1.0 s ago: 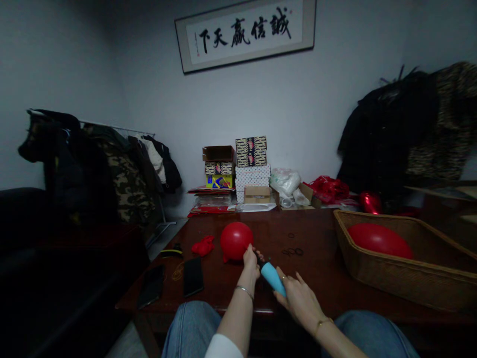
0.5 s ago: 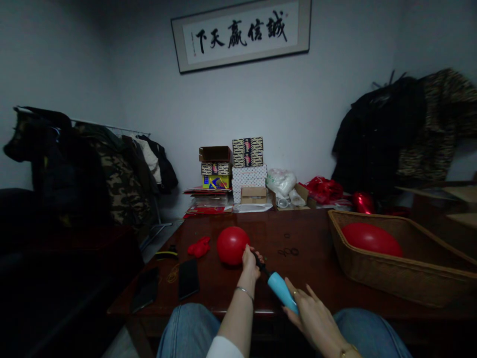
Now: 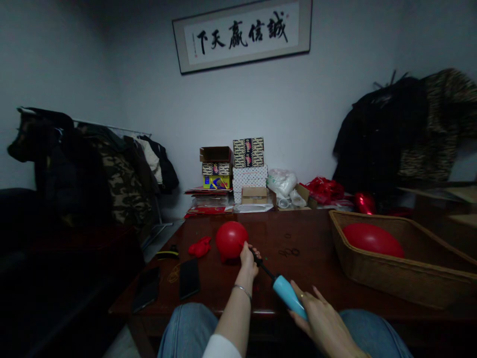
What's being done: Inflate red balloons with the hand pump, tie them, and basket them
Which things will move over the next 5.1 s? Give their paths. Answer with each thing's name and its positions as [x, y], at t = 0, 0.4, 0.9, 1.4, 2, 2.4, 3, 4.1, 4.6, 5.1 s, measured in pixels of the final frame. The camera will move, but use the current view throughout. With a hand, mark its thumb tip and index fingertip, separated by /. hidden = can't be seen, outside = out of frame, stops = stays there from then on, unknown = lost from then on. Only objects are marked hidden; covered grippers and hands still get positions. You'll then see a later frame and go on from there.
red balloon: [232, 240] [230, 235] [224, 237] [225, 238] [230, 239] [231, 234] [235, 231] [238, 232] [231, 235] [225, 234]
light blue hand pump: [288, 294] [271, 278] [289, 301] [287, 296] [272, 282] [287, 294] [271, 275] [274, 272] [280, 287] [288, 294]
left hand: [247, 241]/[251, 247] [247, 242]/[251, 248] [240, 240]/[243, 246] [242, 240]/[245, 246] [248, 243]/[251, 249] [243, 238]/[251, 247] [248, 240]/[252, 246] [248, 236]/[254, 244] [241, 237]/[246, 244] [238, 235]/[242, 241]
right hand: [295, 310]/[289, 282] [276, 290]/[274, 269] [298, 321]/[290, 290] [295, 312]/[289, 283] [278, 295]/[275, 274] [296, 311]/[292, 284] [276, 287]/[275, 265] [280, 286]/[279, 264] [286, 302]/[283, 276] [296, 311]/[289, 283]

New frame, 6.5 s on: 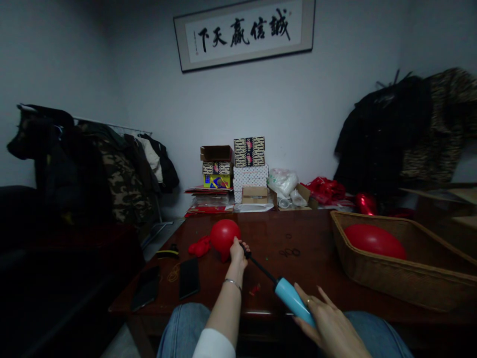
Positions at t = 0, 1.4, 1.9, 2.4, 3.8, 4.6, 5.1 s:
light blue hand pump: [290, 297] [286, 295] [271, 281] [288, 301] [290, 304] [269, 283] [291, 305]
left hand: [236, 236]/[240, 241] [244, 239]/[247, 245] [246, 239]/[249, 247] [238, 236]/[241, 243] [239, 240]/[240, 244] [242, 243]/[244, 247] [239, 239]/[241, 244]
right hand: [298, 316]/[292, 287] [294, 313]/[289, 283] [276, 292]/[274, 268] [299, 323]/[291, 290] [302, 328]/[294, 294] [274, 295]/[272, 271] [302, 329]/[295, 296]

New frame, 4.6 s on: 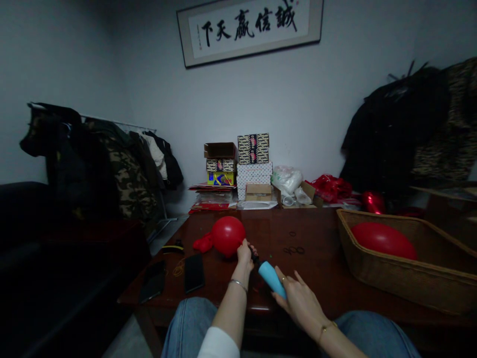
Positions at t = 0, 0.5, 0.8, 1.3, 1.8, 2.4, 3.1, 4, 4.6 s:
light blue hand pump: [273, 279] [296, 303] [288, 292] [273, 278] [295, 303] [276, 276] [296, 305] [273, 278] [298, 304]
right hand: [278, 292]/[276, 268] [306, 326]/[299, 294] [296, 310]/[290, 281] [278, 290]/[277, 267] [306, 327]/[299, 293] [281, 288]/[278, 266] [308, 329]/[299, 295] [278, 290]/[276, 268] [309, 329]/[301, 295]

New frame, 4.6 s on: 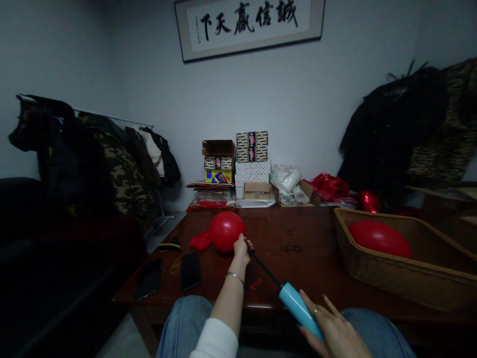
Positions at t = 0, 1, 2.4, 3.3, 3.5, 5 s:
red balloon: [227, 232] [231, 234] [240, 231] [256, 234] stops
light blue hand pump: [294, 302] [273, 272] [305, 252] [293, 243] [285, 240] [285, 240]
left hand: [242, 234]/[244, 238] [250, 237]/[252, 242] [251, 243]/[251, 252] [246, 252]/[243, 261] [246, 251]/[244, 261] [245, 244]/[248, 235]
right hand: [305, 327]/[297, 293] [276, 284]/[274, 263] [308, 267]/[314, 256] [303, 264]/[312, 254] [292, 255]/[299, 239] [260, 250]/[259, 232]

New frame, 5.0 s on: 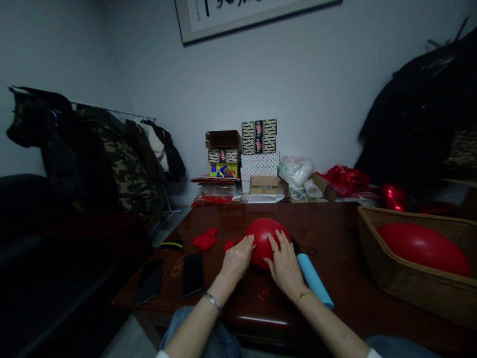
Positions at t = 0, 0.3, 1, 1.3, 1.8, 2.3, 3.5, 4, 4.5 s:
red balloon: [265, 243] [265, 247] [257, 244] [256, 256] [251, 258] [248, 250] stops
left hand: [252, 249]/[255, 238] [252, 250]/[254, 241] [247, 246]/[254, 236] [248, 245]/[247, 236] [252, 252]/[257, 242] [242, 243]/[241, 235] [247, 242]/[247, 236] stops
right hand: [269, 257]/[268, 235] [257, 263]/[261, 236] [269, 258]/[266, 237] [257, 267]/[259, 239] [256, 271]/[258, 238] [253, 268]/[259, 239] [246, 255]/[255, 230] [253, 257]/[256, 230] [247, 258]/[253, 231]

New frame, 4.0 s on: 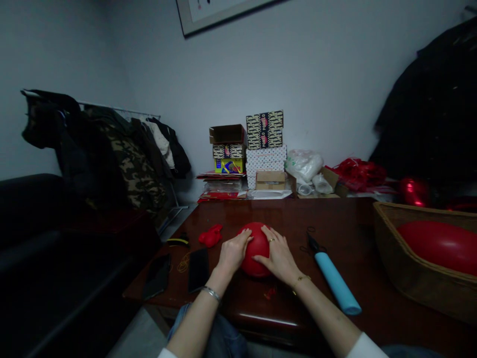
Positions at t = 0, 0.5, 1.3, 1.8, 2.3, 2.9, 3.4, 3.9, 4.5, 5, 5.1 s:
small red rubber band: hidden hidden hidden hidden hidden [280, 286] [286, 273] [267, 241] [262, 244] [266, 250] hidden
left hand: [250, 240]/[253, 232] [252, 242]/[255, 234] [256, 241]/[260, 233] [255, 240]/[259, 233] [255, 240]/[259, 233] [255, 241]/[258, 234] [256, 241]/[260, 234] [259, 243]/[264, 234] stops
right hand: [259, 256]/[262, 228] [253, 257]/[259, 228] [266, 261]/[276, 232] [281, 286]/[280, 275] [278, 292]/[275, 293] [285, 288]/[283, 288] [290, 275]/[287, 274] [271, 243]/[267, 243] [267, 245]/[264, 247] [270, 254]/[269, 261] [271, 250]/[262, 247]

